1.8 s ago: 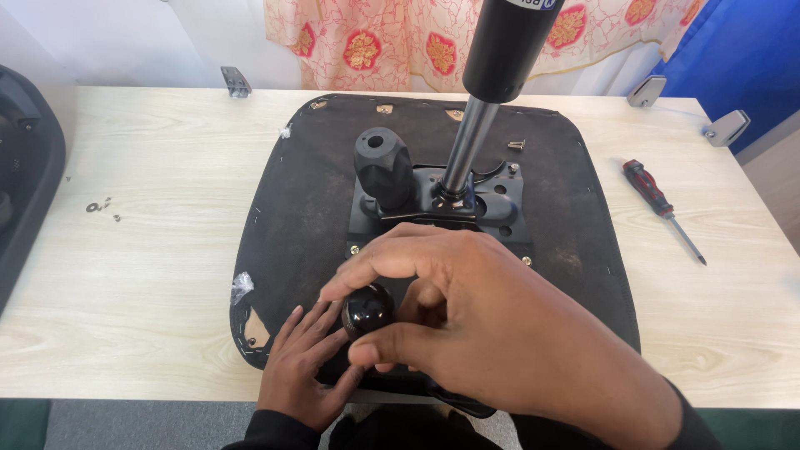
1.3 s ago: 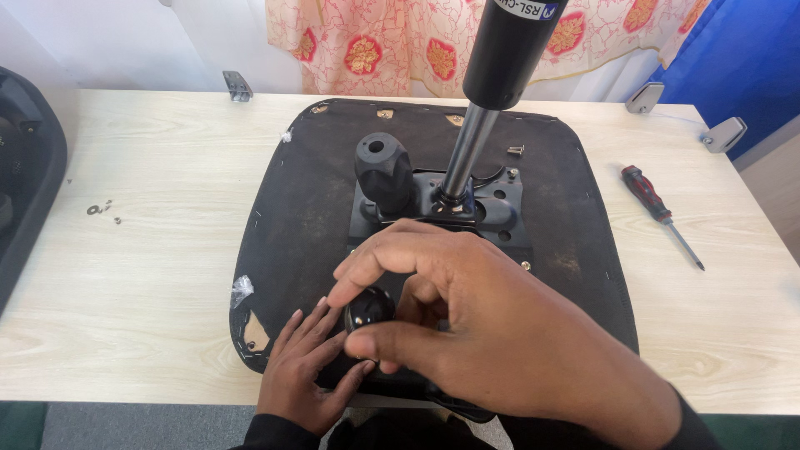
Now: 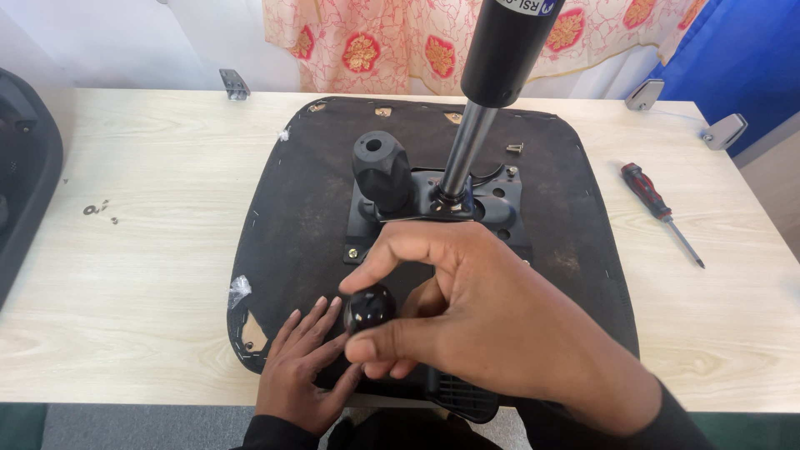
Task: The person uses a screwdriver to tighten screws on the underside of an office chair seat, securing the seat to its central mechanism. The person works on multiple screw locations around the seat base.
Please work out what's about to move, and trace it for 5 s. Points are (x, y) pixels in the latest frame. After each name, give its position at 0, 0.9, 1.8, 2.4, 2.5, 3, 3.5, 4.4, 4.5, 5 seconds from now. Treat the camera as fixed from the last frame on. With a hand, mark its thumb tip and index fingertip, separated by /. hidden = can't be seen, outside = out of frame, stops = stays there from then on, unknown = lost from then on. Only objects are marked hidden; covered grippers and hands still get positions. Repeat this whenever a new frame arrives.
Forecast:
black-handled screwdriver: (370, 312) (368, 328) (363, 327) (364, 317) (362, 329) (356, 324) (363, 318) (372, 327) (366, 325) (359, 330)
right hand: (357, 338)/(350, 299) (365, 352)/(336, 319) (365, 347)/(320, 320) (357, 352)/(328, 312) (349, 371)/(325, 319) (359, 364)/(348, 315) (358, 339)/(343, 302) (356, 355)/(351, 317) (359, 348)/(327, 297) (362, 327)/(321, 304)

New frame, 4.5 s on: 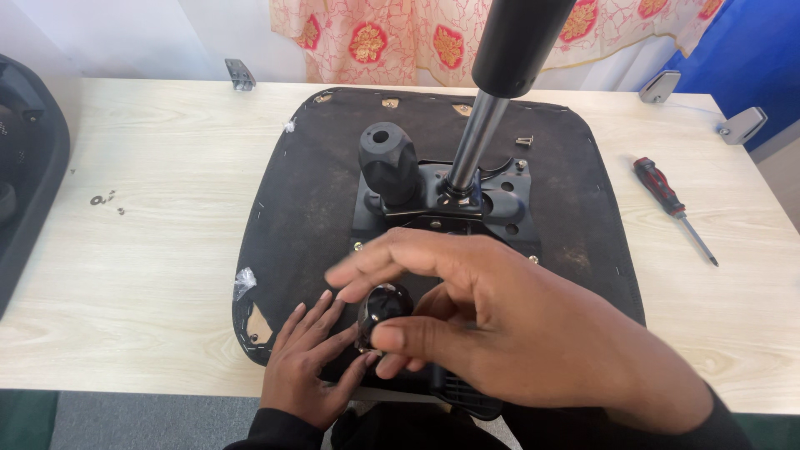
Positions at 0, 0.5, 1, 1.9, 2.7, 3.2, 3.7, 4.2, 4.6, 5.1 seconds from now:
right hand: (373, 335)/(339, 285) (377, 314)/(334, 291) (376, 321)/(337, 293) (372, 316)/(335, 276) (359, 340)/(357, 300) (355, 345)/(354, 305) (361, 335)/(343, 307) (355, 321)/(349, 294) (367, 326)/(351, 293) (361, 346)/(330, 306)

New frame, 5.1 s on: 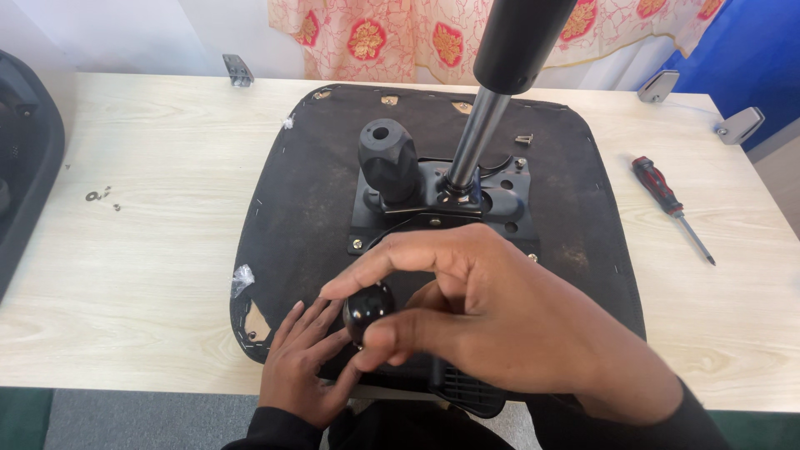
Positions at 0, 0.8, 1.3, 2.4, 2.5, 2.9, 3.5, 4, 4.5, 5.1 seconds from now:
black-handled screwdriver: (366, 314) (371, 306) (376, 298) (376, 310) (377, 310) (385, 306) (384, 311) (367, 307) (383, 301) (384, 322)
right hand: (361, 340)/(330, 300) (347, 325)/(340, 296) (368, 315)/(357, 284) (386, 323)/(358, 287) (385, 320)/(351, 291) (386, 332)/(347, 291) (371, 336)/(363, 304) (353, 337)/(342, 289) (364, 325)/(368, 291) (380, 345)/(357, 306)

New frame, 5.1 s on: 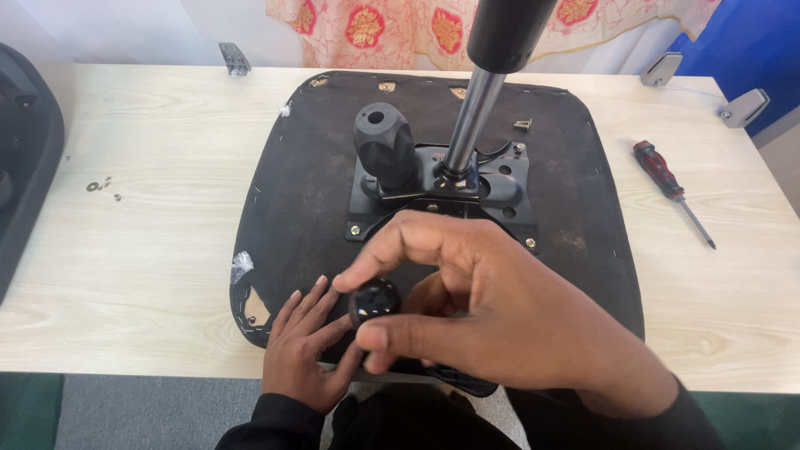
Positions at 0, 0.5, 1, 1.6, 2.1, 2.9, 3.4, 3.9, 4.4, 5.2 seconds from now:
black-handled screwdriver: (372, 305) (365, 307) (363, 310) (373, 294) (379, 282) (376, 294) (357, 308) (344, 282) (347, 284) (395, 249)
left hand: (366, 338)/(360, 313) (363, 339)/(358, 320) (364, 337)/(359, 315) (369, 338)/(364, 309) (374, 342)/(353, 294) (370, 343)/(353, 302) (375, 345)/(356, 303) (367, 339)/(354, 307) (368, 340)/(349, 316) (366, 341)/(352, 308)
right hand: (368, 328)/(347, 289) (372, 328)/(343, 285) (380, 320)/(335, 294) (377, 299)/(342, 267) (393, 294)/(374, 253) (380, 305)/(341, 274) (359, 329)/(310, 294) (341, 300)/(311, 251) (364, 296)/(299, 257) (348, 303)/(377, 263)

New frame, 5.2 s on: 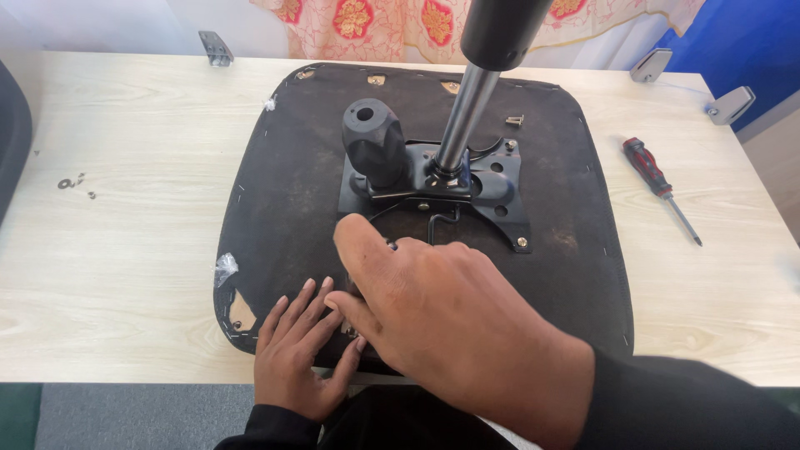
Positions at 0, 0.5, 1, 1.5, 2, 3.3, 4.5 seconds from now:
black-handled screwdriver: (385, 250) hidden hidden hidden hidden (403, 303) (670, 313)
left hand: (357, 341)/(342, 307) (357, 339)/(345, 303) (358, 344)/(345, 309) (354, 339)/(345, 311) (358, 346)/(346, 314) (358, 343)/(353, 314) (246, 270)/(234, 274)
right hand: (337, 306)/(366, 264) (373, 321)/(407, 291) (373, 327)/(387, 324) (385, 321)/(377, 306) (363, 342)/(365, 331) (402, 326)/(396, 297) (607, 343)/(632, 343)

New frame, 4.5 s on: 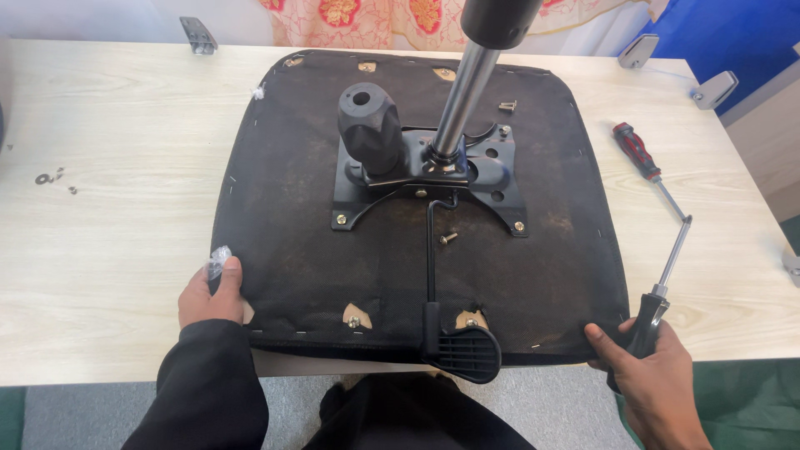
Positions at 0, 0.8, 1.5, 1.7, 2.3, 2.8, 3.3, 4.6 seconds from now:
black-handled screwdriver: (655, 300) (676, 273) (451, 197) (455, 149) (414, 141) (523, 143) (751, 146) (512, 98)
left hand: (234, 260)/(221, 264) (253, 282)/(231, 291) (251, 280)/(234, 282) (251, 279)/(234, 281) (251, 278)/(234, 280) (249, 277)/(232, 279) (249, 278)/(231, 283) (251, 281)/(237, 279)
right hand: (594, 331)/(618, 330) (618, 302)/(641, 300) (417, 263)/(467, 246) (388, 219)/(438, 203) (333, 238)/(368, 191) (414, 241)/(460, 237) (563, 209)/(589, 218) (543, 101)/(494, 152)

